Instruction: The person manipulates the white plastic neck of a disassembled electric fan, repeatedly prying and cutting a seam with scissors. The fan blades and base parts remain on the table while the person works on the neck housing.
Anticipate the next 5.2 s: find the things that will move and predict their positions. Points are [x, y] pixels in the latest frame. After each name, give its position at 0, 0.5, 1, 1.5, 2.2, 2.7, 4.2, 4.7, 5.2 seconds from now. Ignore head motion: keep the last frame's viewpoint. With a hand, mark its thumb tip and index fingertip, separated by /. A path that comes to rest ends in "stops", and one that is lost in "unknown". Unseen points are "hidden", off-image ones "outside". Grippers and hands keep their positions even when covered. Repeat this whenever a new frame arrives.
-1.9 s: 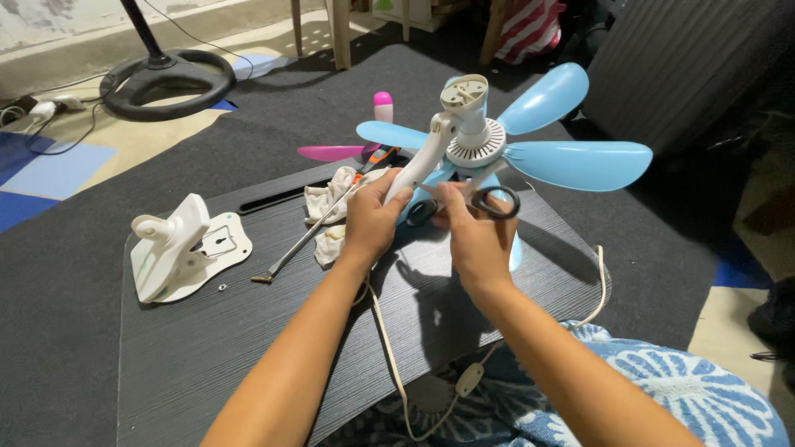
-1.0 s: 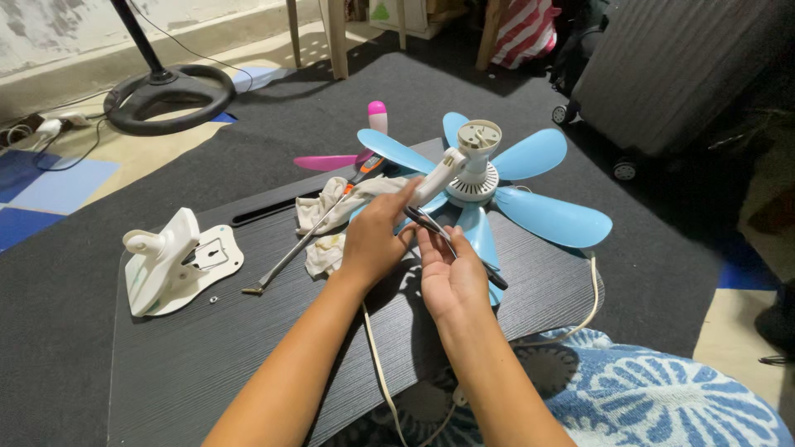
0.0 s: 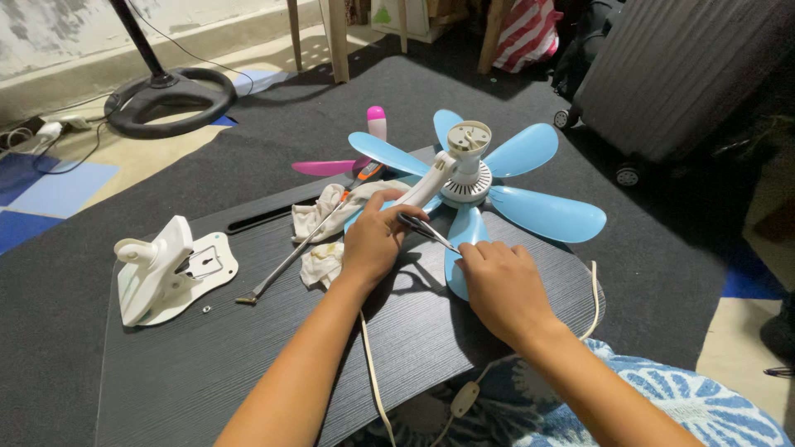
blue-bladed fan with white neck and cord: [465, 180] [467, 181] [466, 186] [468, 186] [466, 186] [465, 184] [468, 177] [473, 178] [491, 172]
black-handled scissors: [447, 243] [445, 236] [441, 257] [445, 236] [444, 248] [440, 253] [447, 237] [429, 249] [425, 312]
left hand: [411, 226]/[424, 216] [407, 227]/[407, 190] [409, 228]/[404, 193] [409, 226]/[400, 204] [406, 227]/[397, 207] [406, 228]/[396, 208] [407, 228]/[400, 205] [403, 227]/[399, 204] [414, 220]/[413, 197]
right hand: [458, 267]/[467, 261] [450, 246]/[451, 273] [440, 248]/[431, 248] [447, 249]/[438, 250] [437, 252]/[446, 229] [457, 277]/[427, 233] [437, 230]/[437, 232] [442, 237]/[436, 245] [438, 297]/[417, 299]

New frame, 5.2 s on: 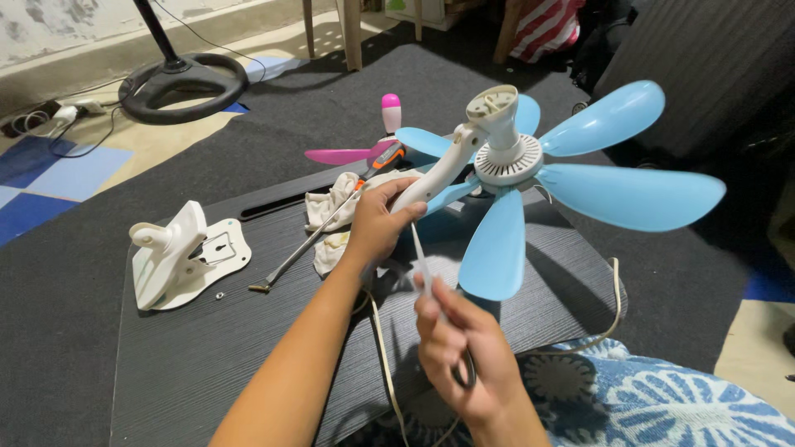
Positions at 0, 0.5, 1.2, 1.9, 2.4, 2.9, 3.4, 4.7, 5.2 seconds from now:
blue-bladed fan with white neck and cord: [507, 156] [511, 155] [506, 189] [509, 190] [507, 188] [503, 184] [503, 183] [494, 185] [495, 184]
black-handled scissors: [435, 302] [461, 296] [547, 287] [489, 261] [481, 246] [468, 219] [469, 218] [455, 245] [453, 241]
right hand: [448, 287]/[427, 289] [476, 297]/[453, 282] [557, 296]/[535, 273] [497, 266]/[491, 264] [481, 247]/[485, 261] [486, 230]/[490, 241] [483, 230]/[490, 242] [465, 240]/[450, 242] [453, 267]/[451, 224]

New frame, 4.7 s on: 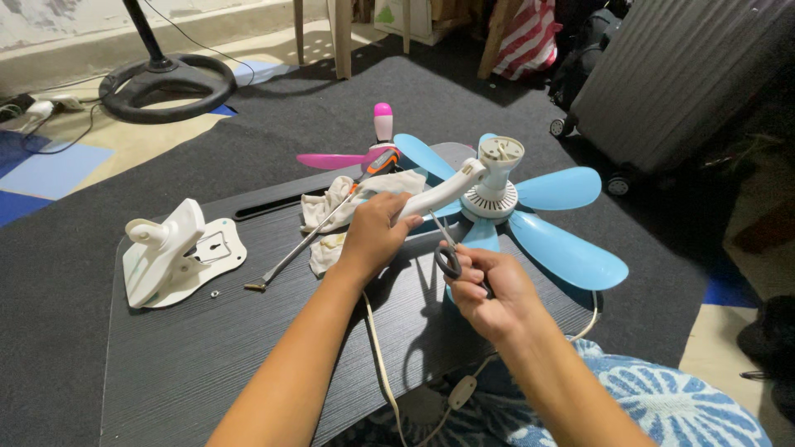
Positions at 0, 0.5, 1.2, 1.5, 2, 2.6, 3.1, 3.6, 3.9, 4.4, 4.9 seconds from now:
blue-bladed fan with white neck and cord: [489, 195] [490, 194] [492, 193] [489, 198] [501, 167] [493, 160] [494, 157] [493, 163] [494, 171] [494, 179] [491, 197]
black-handled scissors: [452, 251] [453, 246] [461, 232] [459, 247] [486, 256] [466, 233] [468, 201] [458, 206] [455, 209] [457, 216] [459, 240]
left hand: [421, 218]/[417, 196] [421, 220]/[415, 197] [421, 222]/[415, 201] [421, 222]/[417, 203] [410, 203]/[412, 186] [412, 200]/[411, 186] [408, 196]/[409, 188] [407, 199]/[410, 191] [410, 203]/[413, 193] [413, 209]/[414, 194] [417, 221]/[414, 198]
right hand: [461, 246]/[448, 248] [454, 270]/[450, 230] [455, 228]/[459, 253] [462, 234]/[457, 241] [491, 262]/[470, 259] [459, 233]/[459, 258] [464, 203]/[472, 233] [461, 208]/[461, 231] [457, 209]/[463, 231] [457, 220]/[453, 238] [462, 235]/[454, 232]

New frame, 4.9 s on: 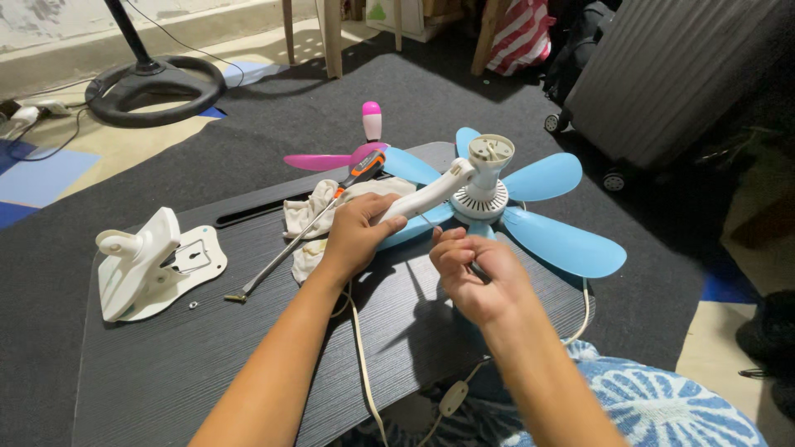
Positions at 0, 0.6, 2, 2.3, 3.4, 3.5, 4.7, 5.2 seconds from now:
blue-bladed fan with white neck and cord: [479, 195] [481, 193] [477, 192] [477, 191] [472, 202] stops
black-handled scissors: [447, 241] [445, 261] [434, 250] [428, 252] [318, 269] [292, 278] [221, 359] [221, 359]
left hand: [403, 222]/[401, 197] [417, 229]/[424, 220] [404, 220]/[402, 189] [404, 221]/[402, 190] [331, 289]/[326, 260] [307, 285]/[302, 267] [277, 296]/[274, 276] [381, 257]/[374, 238]
right hand: [450, 235]/[442, 232] [447, 247]/[427, 247] [446, 237]/[433, 254] [442, 247]/[427, 248] [357, 254]/[348, 253] [332, 260]/[321, 261] [406, 225]/[409, 223] [414, 227]/[406, 218]

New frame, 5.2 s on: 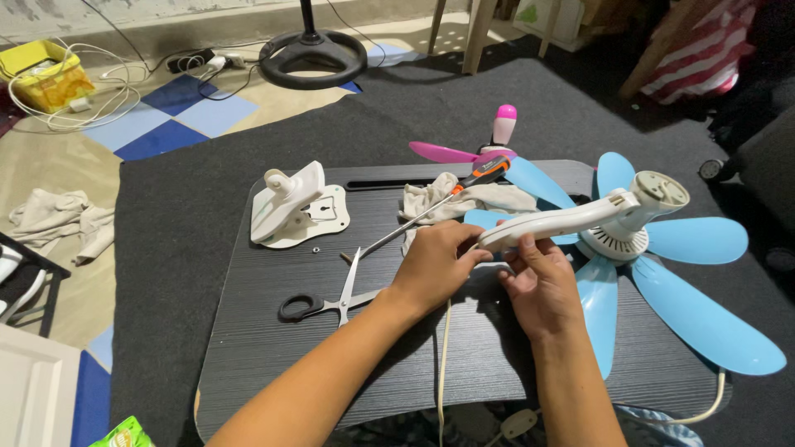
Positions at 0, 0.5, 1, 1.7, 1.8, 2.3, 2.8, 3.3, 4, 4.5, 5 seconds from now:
blue-bladed fan with white neck and cord: [616, 232] [617, 235] [617, 237] [613, 234] [613, 235] [615, 234] [614, 233] [617, 228] [605, 222] [601, 205] [577, 168]
left hand: [487, 257]/[483, 237] [476, 250]/[483, 235] [471, 239]/[476, 231] [472, 240]/[471, 237] [472, 237]/[470, 234] [477, 238]/[475, 235] [474, 238]/[474, 249] [483, 223]/[495, 234] [472, 247]/[463, 253] [484, 223]/[496, 236] [490, 217]/[495, 232]
right hand: [528, 236]/[519, 226] [527, 231]/[517, 216] [524, 233]/[516, 217] [511, 238]/[514, 213] [506, 242]/[516, 214] [504, 248]/[513, 217] [511, 242]/[511, 222] [504, 248]/[502, 228] [512, 247]/[515, 224] [506, 246]/[507, 227] [508, 244]/[504, 226]

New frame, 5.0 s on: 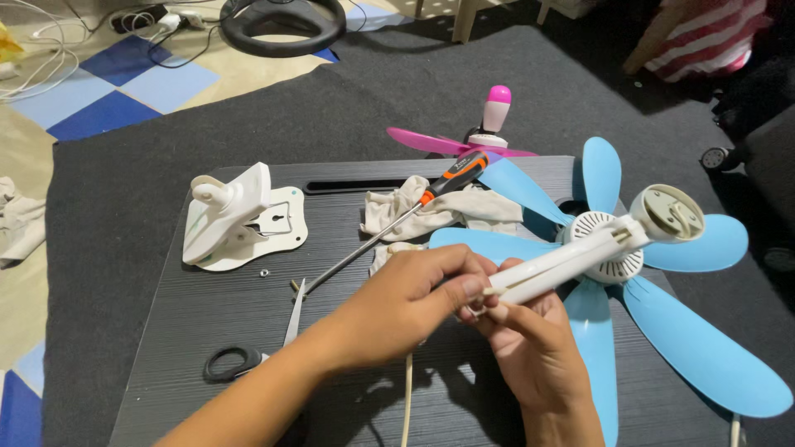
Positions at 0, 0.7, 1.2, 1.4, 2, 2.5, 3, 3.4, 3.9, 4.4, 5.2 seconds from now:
blue-bladed fan with white neck and cord: [604, 248] [615, 252] [620, 265] [620, 267] [619, 274] [620, 276] [622, 279] [628, 281] [630, 288] stops
left hand: [477, 284]/[483, 299] [451, 308]/[449, 306] [446, 301]/[443, 300] [451, 309]/[449, 309] [443, 301]/[441, 304] [443, 306]/[445, 302] [439, 301]/[440, 304] [478, 334]/[465, 277] [462, 314]/[460, 295] [458, 282]/[462, 295] [475, 311]/[468, 275]
right hand: [499, 303]/[494, 273] [520, 285]/[505, 249] [521, 280]/[514, 251] [524, 275]/[513, 248] [527, 278]/[517, 251] [527, 281]/[515, 253] [532, 279]/[520, 253] [530, 276]/[517, 253] [537, 278]/[513, 253] [483, 300]/[504, 248] [510, 298]/[509, 253]

